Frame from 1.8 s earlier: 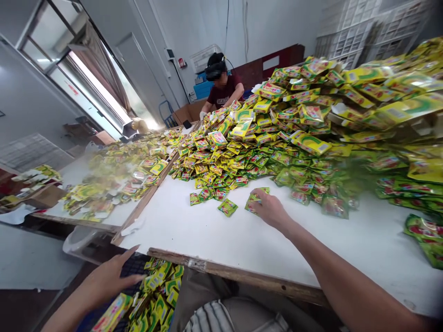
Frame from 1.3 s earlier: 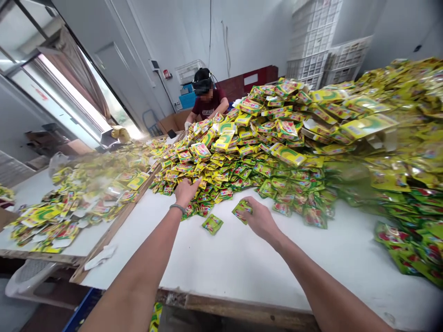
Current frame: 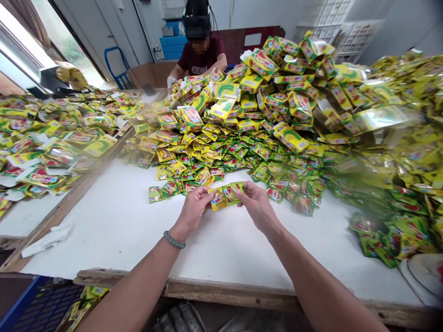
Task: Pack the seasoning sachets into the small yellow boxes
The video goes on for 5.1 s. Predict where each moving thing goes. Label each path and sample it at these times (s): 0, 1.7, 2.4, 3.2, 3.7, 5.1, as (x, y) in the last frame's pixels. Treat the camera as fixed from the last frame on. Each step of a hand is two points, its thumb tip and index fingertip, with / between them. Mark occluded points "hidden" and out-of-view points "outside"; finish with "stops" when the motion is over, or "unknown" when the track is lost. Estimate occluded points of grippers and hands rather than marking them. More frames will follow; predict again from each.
green seasoning sachet: (233, 193) (243, 186) (245, 187) (245, 188) (230, 195) (234, 191)
small yellow box: hidden hidden (206, 126) (205, 189) (211, 190) (220, 205)
small yellow box: hidden hidden (229, 143) (222, 182) stops
left hand: (221, 191)/(214, 194) (262, 107)/(273, 99) (190, 126)/(196, 113) (208, 181)/(196, 176) (219, 186)/(210, 178) (231, 205)/(227, 194)
right hand: (231, 188)/(234, 191) (243, 179)/(240, 184) (252, 174)/(251, 181) (240, 185)/(245, 186) (220, 197)/(221, 194) (232, 190)/(232, 187)

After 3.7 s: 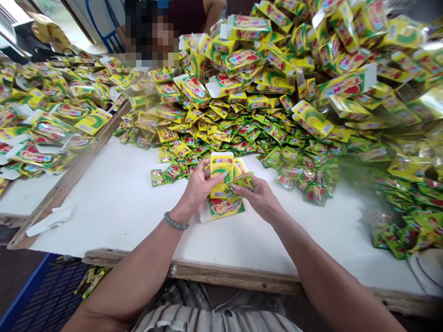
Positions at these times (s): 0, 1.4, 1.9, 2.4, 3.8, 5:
small yellow box: (221, 176) (231, 193) (230, 191) (227, 193) (230, 199) (63, 296)
left hand: (230, 173)/(218, 162) (243, 193)/(237, 180) (244, 190)/(237, 180) (236, 184)/(231, 175) (238, 185)/(228, 171) (123, 238)/(127, 228)
right hand: (231, 185)/(230, 180) (244, 177)/(243, 173) (244, 175)/(243, 178) (242, 178)/(241, 172) (243, 181)/(241, 183) (242, 189)/(234, 174)

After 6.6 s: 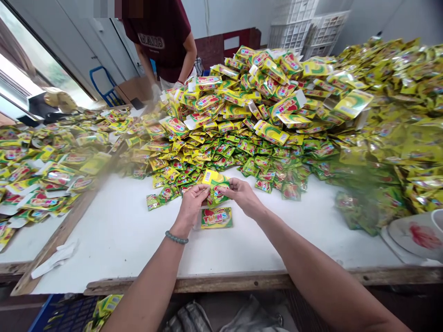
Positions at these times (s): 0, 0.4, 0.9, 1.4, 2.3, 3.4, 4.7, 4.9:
small yellow box: (216, 218) (216, 218) (223, 212) (204, 189) (216, 196) (194, 188) (179, 186) (165, 185)
green seasoning sachet: (219, 193) (217, 195) (225, 188) (233, 180) (233, 181) (206, 177) (204, 174) (197, 169)
left hand: (213, 189)/(210, 187) (217, 194)/(210, 185) (228, 218)/(228, 197) (201, 183)/(199, 182) (218, 194)/(214, 185) (194, 183)/(190, 177) (188, 179)/(186, 177) (180, 177)/(181, 175)

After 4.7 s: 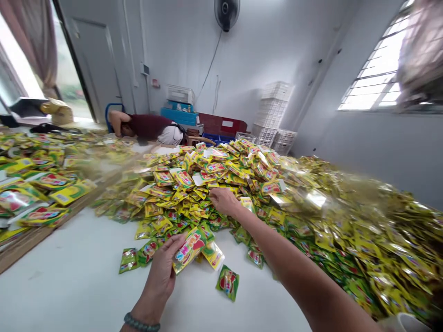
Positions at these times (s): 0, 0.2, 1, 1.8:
small yellow box: (188, 250) (184, 249) (189, 246) (199, 264)
yellow seasoning sachet: hidden hidden (217, 216) (228, 253)
left hand: (187, 238)/(185, 234) (183, 235)/(182, 232) (189, 239)/(186, 232) (206, 255)/(199, 247)
right hand: (212, 198)/(208, 197) (188, 204)/(187, 185) (218, 218)/(217, 223) (223, 267)/(229, 255)

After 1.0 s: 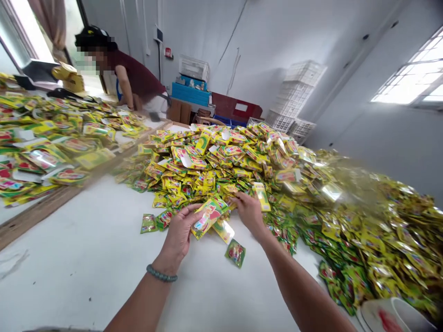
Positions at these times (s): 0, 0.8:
small yellow box: (206, 218) (213, 234)
yellow seasoning sachet: (230, 196) (237, 230)
left hand: (208, 211)/(203, 205) (220, 227)/(212, 220)
right hand: (232, 197)/(230, 202) (232, 241)/(238, 232)

